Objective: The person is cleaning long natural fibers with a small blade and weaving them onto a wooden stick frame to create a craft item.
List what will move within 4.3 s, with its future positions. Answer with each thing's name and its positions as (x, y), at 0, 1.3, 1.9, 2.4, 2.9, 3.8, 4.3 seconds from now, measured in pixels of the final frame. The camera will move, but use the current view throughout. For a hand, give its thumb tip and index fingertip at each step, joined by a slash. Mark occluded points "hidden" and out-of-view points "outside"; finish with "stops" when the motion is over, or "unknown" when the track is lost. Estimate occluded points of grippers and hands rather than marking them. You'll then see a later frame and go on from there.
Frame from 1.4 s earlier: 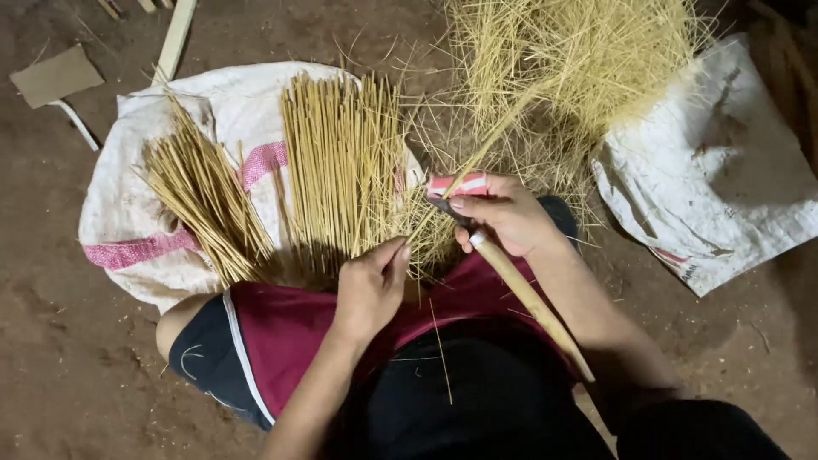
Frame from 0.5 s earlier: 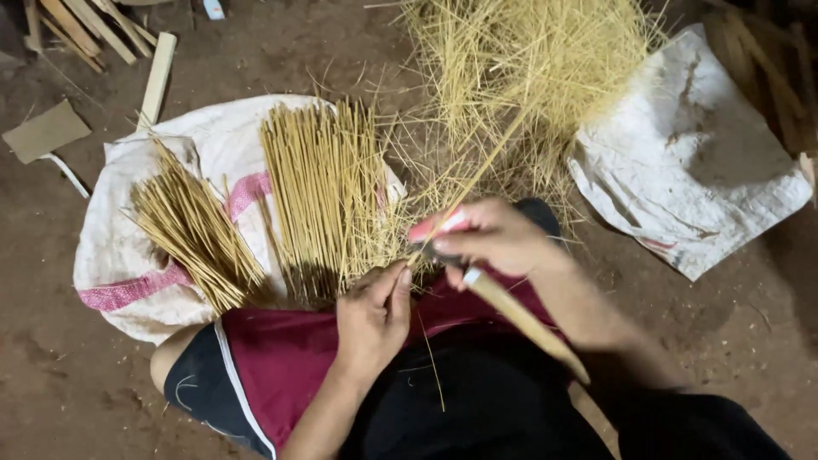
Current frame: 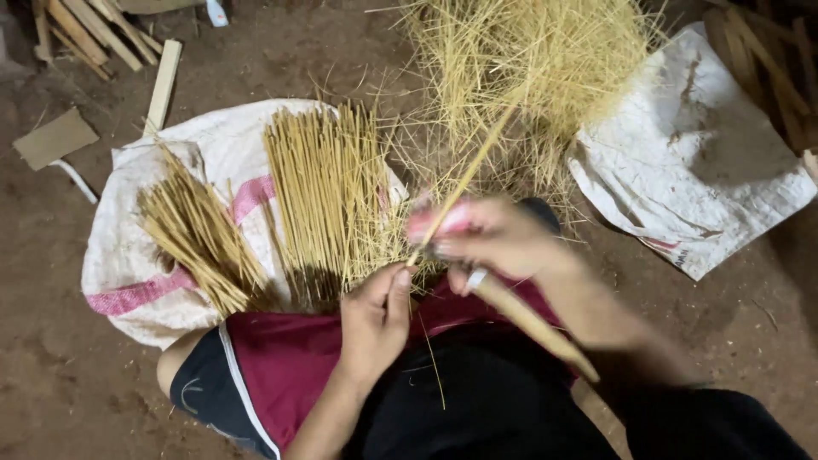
long wooden-handled knife: (511, 307) (534, 271) (499, 290) (506, 293) (536, 261) (519, 290) (514, 291)
thin bamboo stick: (461, 187) (460, 209) (330, 256) (445, 192) (423, 211) (457, 203) (455, 204)
left hand: (409, 276)/(419, 269) (400, 301)/(416, 307) (412, 223)/(416, 218) (387, 261)/(391, 256) (372, 277)/(378, 277) (392, 283)/(391, 270) (395, 286)/(398, 275)
right hand: (442, 248)/(414, 228) (475, 202)/(453, 189) (443, 212)/(416, 200) (448, 216)/(420, 190) (486, 164)/(470, 157) (454, 227)/(432, 214) (448, 234)/(425, 225)

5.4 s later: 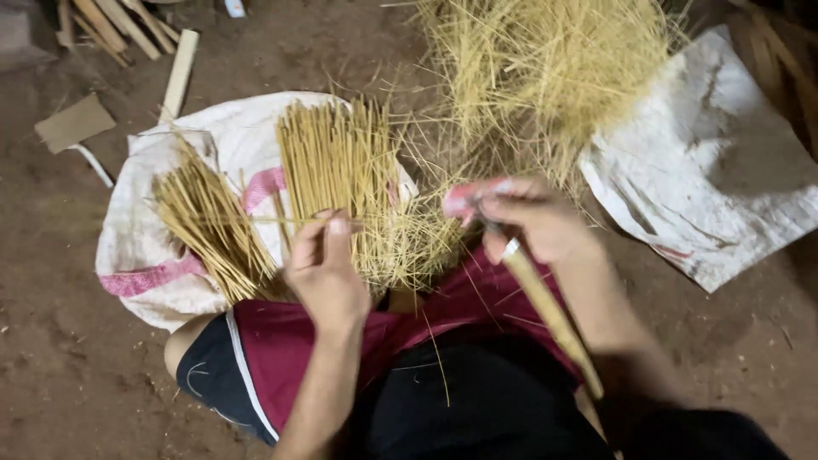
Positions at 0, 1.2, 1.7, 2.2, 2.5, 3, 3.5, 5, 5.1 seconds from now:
long wooden-handled knife: (533, 286) (548, 276) (536, 286) (575, 257) (585, 244) (499, 311) (605, 216) (438, 262) (444, 262)
thin bamboo stick: (275, 221) (480, 201) (480, 199) (409, 248) (401, 250) (473, 197) (410, 215) hidden hidden
left hand: (340, 219)/(337, 207) (399, 268)/(400, 260) (406, 262)/(405, 255) (399, 264)/(396, 260) (394, 261)/(391, 258) (411, 258)/(418, 258) (341, 289)/(344, 288) (341, 229)/(341, 231) (343, 234)/(343, 233)
right hand: (488, 199)/(463, 189) (506, 189)/(483, 177) (487, 209)/(464, 197) (541, 166)/(522, 137) (563, 137)/(542, 114) (441, 246)/(423, 236) (604, 99)/(592, 81) (370, 205)/(369, 207) (379, 207)/(381, 209)

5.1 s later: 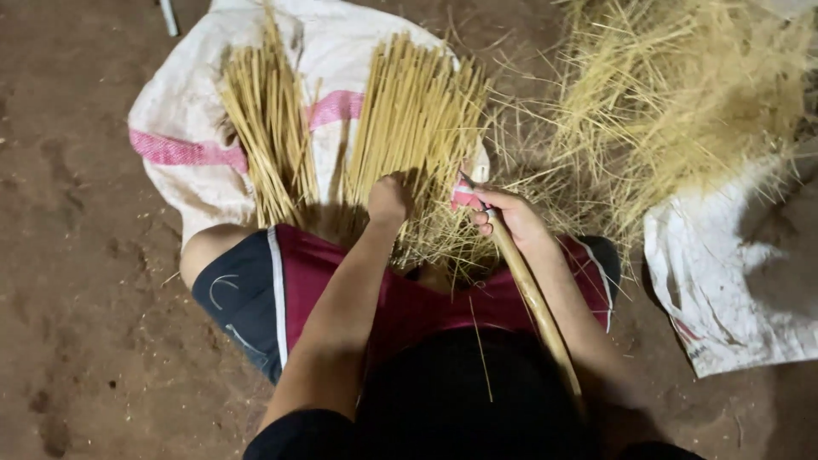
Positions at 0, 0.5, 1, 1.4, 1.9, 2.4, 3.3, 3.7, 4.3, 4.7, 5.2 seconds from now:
long wooden-handled knife: (521, 275) (547, 300) (592, 347) (613, 374) (652, 361) (740, 343) (634, 397) (629, 389) (652, 382) (630, 389) (636, 379)
thin bamboo stick: hidden (413, 113) (558, 199) (622, 239) (621, 248) (560, 238) (627, 240) (628, 256) (620, 245) (626, 253) (604, 264)
left hand: (399, 192)/(397, 190) (403, 177)/(399, 175) (488, 261)/(494, 251) (527, 291)/(526, 278) (517, 304)/(528, 309) (465, 303)/(479, 295) (510, 296)/(533, 312) (514, 306)/(529, 317) (516, 311)/(519, 320) (521, 314)/(528, 329) (501, 314)/(504, 301)
right hand: (477, 192)/(475, 193) (510, 212)/(505, 212) (562, 249)/(557, 217) (575, 284)/(555, 260) (641, 258)/(625, 233) (787, 230)/(782, 193) (594, 298)/(567, 274) (594, 309)/(568, 288) (613, 277)/(600, 248) (582, 302)/(560, 279) (593, 289)/(576, 272)

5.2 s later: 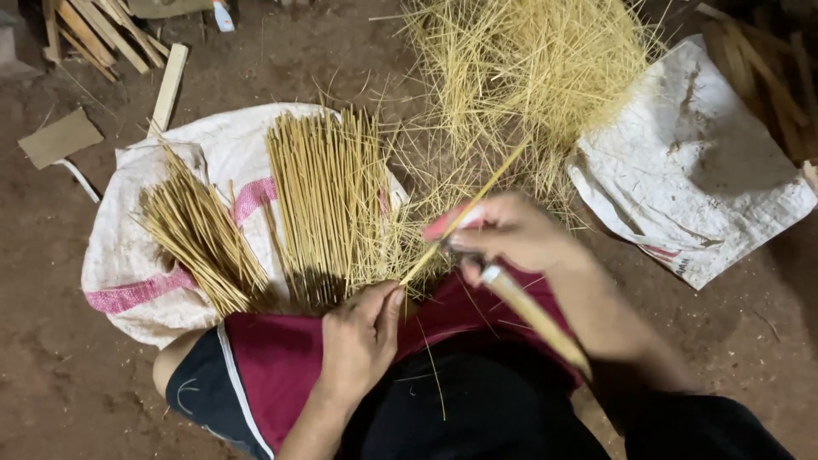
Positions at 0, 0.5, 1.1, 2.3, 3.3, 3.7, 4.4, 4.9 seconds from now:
long wooden-handled knife: (519, 300) (543, 273) (505, 299) (519, 301) (559, 247) (517, 305) (552, 263) (531, 296)
thin bamboo stick: (461, 217) (456, 227) (369, 261) (461, 206) (447, 218) (461, 204) (446, 218) (453, 220)
left hand: (397, 295)/(395, 283) (390, 305)/(400, 318) (419, 238)/(435, 242) (404, 278)/(406, 278) (388, 294)/(394, 295) (407, 284)/(407, 270) (392, 301)/(400, 299) (399, 301)/(411, 298)
right hand: (454, 240)/(434, 233) (488, 197)/(469, 187) (443, 220)/(420, 213) (455, 240)/(431, 226) (532, 131)/(513, 118) (446, 246)/(421, 236) (491, 170)/(471, 163) (459, 232)/(435, 218)

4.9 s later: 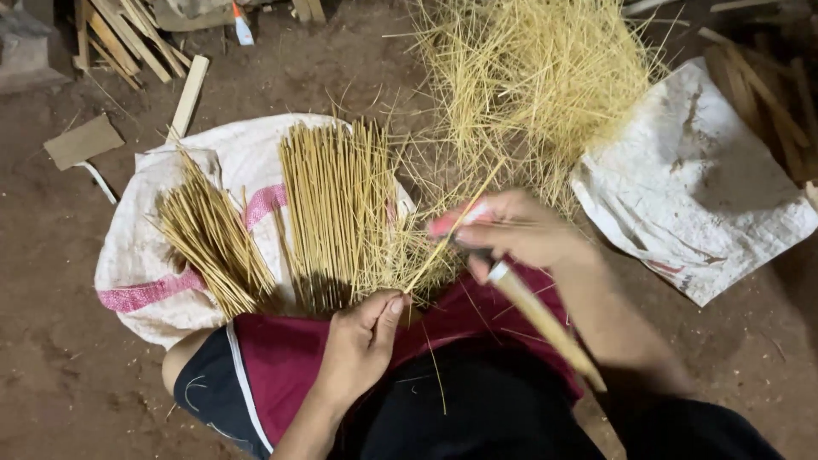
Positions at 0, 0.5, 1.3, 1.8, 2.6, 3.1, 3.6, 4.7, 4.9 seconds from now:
long wooden-handled knife: (528, 302) (521, 312) (506, 300) (499, 307) (511, 317) (503, 315) (537, 277) (571, 228) (503, 265)
thin bamboo stick: (454, 229) (450, 228) (356, 275) (456, 197) (464, 209) (463, 211) (454, 217) (406, 242) (339, 228)
left hand: (400, 305)/(412, 303) (396, 301)/(395, 290) (408, 251)/(431, 250) (387, 272)/(393, 271) (403, 281)/(410, 282) (399, 276)/(398, 265) (384, 284)/(384, 278) (356, 307)/(357, 299) (351, 295)/(351, 282)
right hand: (460, 239)/(437, 226) (451, 247)/(428, 240) (452, 226)/(432, 216) (449, 232)/(430, 207) (445, 258)/(418, 245) (442, 259)/(414, 245) (485, 203)/(464, 190) (546, 120)/(530, 101) (454, 181)/(436, 168)

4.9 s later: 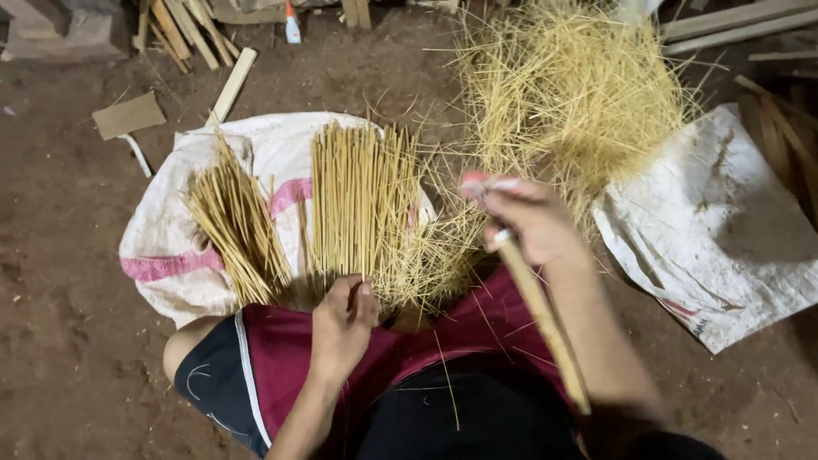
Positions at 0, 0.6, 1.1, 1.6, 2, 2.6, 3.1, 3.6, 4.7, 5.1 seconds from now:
long wooden-handled knife: (527, 281) (409, 297) (429, 292) (483, 306) (492, 307) (519, 321) (617, 257) (576, 288) (608, 282) (563, 317)
thin bamboo stick: hidden hidden hidden hidden (346, 169) (481, 200) (455, 230) (475, 236) (454, 225) (493, 220)
left hand: (370, 290)/(370, 278) (256, 273)/(248, 282) (298, 260)/(296, 263) (377, 251)/(356, 243) (351, 226)/(352, 226) (418, 279)/(415, 271) (388, 313)/(391, 308) (399, 319)/(406, 316) (395, 320)/(406, 317) (431, 311)/(443, 316)
right hand: (488, 192)/(472, 177) (320, 242)/(319, 238) (349, 233)/(350, 235) (418, 233)/(418, 236) (436, 230)/(431, 229) (464, 239)/(446, 225) (611, 140)/(603, 129) (530, 193)/(511, 178) (587, 156)/(567, 144) (507, 229)/(487, 209)

